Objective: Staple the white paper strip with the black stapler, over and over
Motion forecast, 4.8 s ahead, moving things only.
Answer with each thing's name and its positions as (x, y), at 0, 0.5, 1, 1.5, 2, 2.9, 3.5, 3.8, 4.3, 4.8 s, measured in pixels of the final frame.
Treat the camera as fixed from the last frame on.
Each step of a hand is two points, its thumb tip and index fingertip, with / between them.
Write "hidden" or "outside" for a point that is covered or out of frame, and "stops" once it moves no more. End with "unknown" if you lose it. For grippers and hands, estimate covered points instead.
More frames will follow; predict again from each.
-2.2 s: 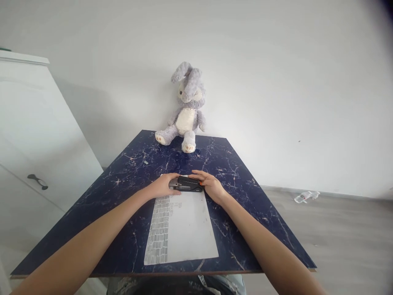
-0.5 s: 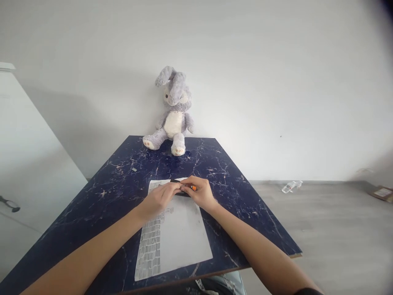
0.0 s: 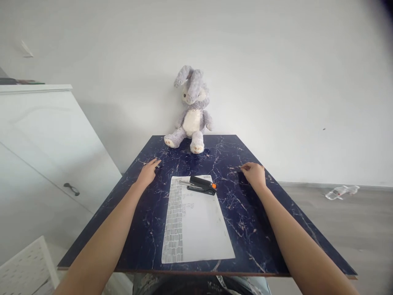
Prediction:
black stapler: (202, 185) (202, 185) (202, 185) (202, 185) (202, 185) (202, 185) (201, 183) (203, 182) (221, 174) (219, 179)
white paper with pencil drawing: (196, 217) (196, 217) (196, 217) (196, 217) (196, 217) (196, 217) (196, 217) (196, 217) (188, 225) (187, 226)
left hand: (155, 168)/(161, 162) (159, 170)/(160, 170) (170, 166)/(166, 167) (189, 185)/(187, 184) (189, 186)/(187, 184) (181, 183)/(183, 182) (191, 182)/(190, 181) (191, 180)/(191, 178) (194, 194)/(203, 182) (194, 194)/(205, 188)
right hand: (243, 169)/(241, 168) (238, 166)/(234, 165) (237, 169)/(239, 165) (238, 169)/(237, 166) (238, 169)/(238, 167) (238, 169)/(238, 166) (199, 188)/(198, 184) (202, 184)/(202, 181) (224, 178)/(218, 170) (220, 182)/(212, 175)

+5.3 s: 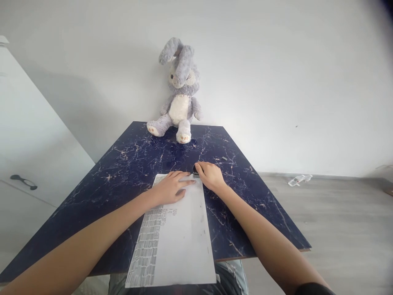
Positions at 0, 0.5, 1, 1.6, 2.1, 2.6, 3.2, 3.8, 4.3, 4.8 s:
black stapler: (199, 169) (196, 170) (196, 170) (201, 172) (208, 166) (179, 181) (233, 183) (218, 180) (145, 182) (138, 181)
white paper with pencil drawing: (175, 225) (177, 225) (178, 225) (178, 224) (176, 226) (179, 224) (231, 210) (216, 208) (138, 219) (133, 220)
left hand: (185, 190)/(196, 183) (186, 190)/(196, 183) (185, 190)/(196, 182) (185, 190)/(194, 183) (185, 190)/(194, 183) (164, 161)/(167, 162) (168, 164)/(170, 166) (161, 157)/(165, 159) (123, 146)/(130, 149) (122, 145)/(129, 148)
right hand: (197, 164)/(198, 172) (196, 165)/(197, 172) (196, 166)/(197, 172) (192, 169)/(196, 173) (209, 166)/(210, 162) (179, 184)/(180, 181) (235, 159)/(227, 161) (203, 164)/(201, 157) (138, 165)/(138, 159) (140, 193)/(134, 167)

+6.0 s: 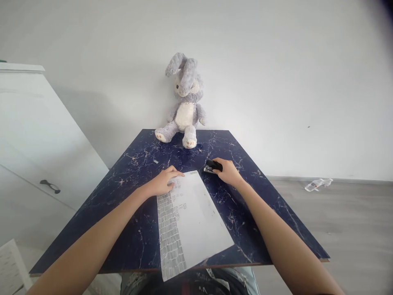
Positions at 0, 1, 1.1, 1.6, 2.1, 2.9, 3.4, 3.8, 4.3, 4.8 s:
black stapler: (213, 166) (208, 172) (208, 173) (205, 172) (204, 172) (204, 171) (204, 172) (204, 172) (203, 173) (208, 173)
white paper with pencil drawing: (188, 218) (185, 226) (185, 227) (187, 228) (186, 228) (189, 225) stops
left hand: (173, 184)/(185, 175) (176, 189)/(193, 182) (177, 189)/(193, 183) (181, 188)/(195, 184) (179, 187)/(194, 183) (181, 186)/(201, 182) stops
right hand: (214, 170)/(210, 162) (210, 177)/(202, 170) (208, 176)/(202, 170) (204, 166)/(204, 173) (204, 166)/(206, 174) (203, 165)/(204, 174) (203, 165)/(205, 174) (204, 164)/(206, 175) (202, 167)/(204, 174) (199, 170)/(202, 175)

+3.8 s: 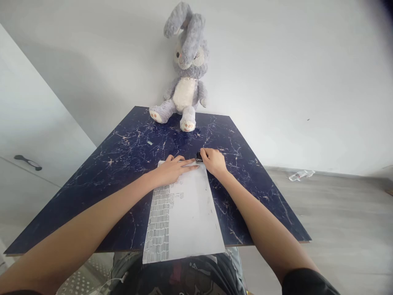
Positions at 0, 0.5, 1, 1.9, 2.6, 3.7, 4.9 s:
black stapler: (201, 157) (201, 157) (206, 158) (216, 142) (187, 162) (193, 162) (191, 161)
white paper with pencil drawing: (182, 207) (183, 208) (183, 206) (182, 207) (186, 187) stops
left hand: (175, 169)/(198, 167) (176, 169)/(198, 167) (178, 170)/(197, 170) (177, 166)/(185, 162) (169, 156)/(180, 155) (173, 148)/(180, 150) (179, 161)/(181, 152)
right hand: (202, 149)/(203, 160) (200, 151)/(201, 159) (196, 154)/(199, 160) (213, 149)/(214, 143) (186, 169)/(183, 158) (198, 168)/(191, 159) (185, 166)/(187, 155)

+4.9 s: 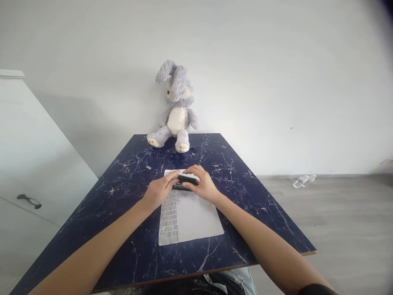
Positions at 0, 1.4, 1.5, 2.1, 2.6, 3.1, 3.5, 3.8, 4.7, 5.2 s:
black stapler: (187, 182) (185, 185) (183, 184) (183, 183) (183, 183) (183, 183) (183, 183) (183, 185) (204, 167) (202, 173)
white paper with pencil drawing: (188, 206) (188, 206) (188, 206) (188, 206) (188, 206) (188, 206) (188, 206) (188, 206) (182, 214) (174, 224)
small strip of staples: (149, 167) (151, 174) (154, 174) (158, 175) (166, 180) (167, 181) (166, 183) hidden hidden hidden
left hand: (176, 183)/(177, 174) (147, 175)/(154, 172) (151, 176)/(158, 172) (158, 175)/(160, 176) (170, 183)/(170, 181) (172, 185)/(172, 183) (165, 184)/(168, 185) (172, 185)/(174, 183) (165, 188)/(174, 176) (172, 191)/(184, 183)
right hand: (182, 187)/(182, 176) (194, 171)/(190, 171) (185, 178)/(180, 175) (183, 187)/(181, 180) (184, 188)/(182, 181) (184, 188)/(182, 181) (184, 187)/(182, 183) (182, 189)/(181, 183) (202, 170)/(201, 161) (201, 176)/(197, 169)

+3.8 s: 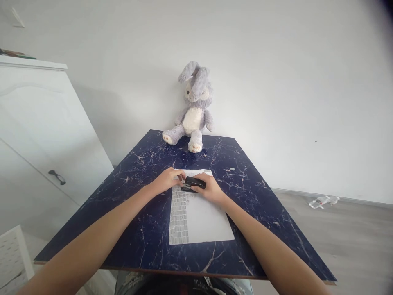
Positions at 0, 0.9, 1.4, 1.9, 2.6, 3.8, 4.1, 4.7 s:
black stapler: (194, 184) (216, 169) (213, 175) (212, 176) (213, 176) (210, 176) stops
white paper with pencil drawing: (198, 206) (190, 211) (182, 220) (180, 224) stops
left hand: (183, 182)/(185, 180) (175, 183)/(185, 173) (183, 188)/(195, 181) (183, 191)/(197, 185) (183, 190)/(196, 185) (184, 191)/(196, 185) (184, 191)/(197, 186) (188, 190)/(200, 185)
right hand: (192, 187)/(192, 181) (214, 171)/(214, 163) (213, 177)/(209, 169) (211, 179)/(206, 173) (213, 179)/(208, 173) (210, 171)/(208, 175) (210, 171)/(208, 175) (202, 174)/(204, 175)

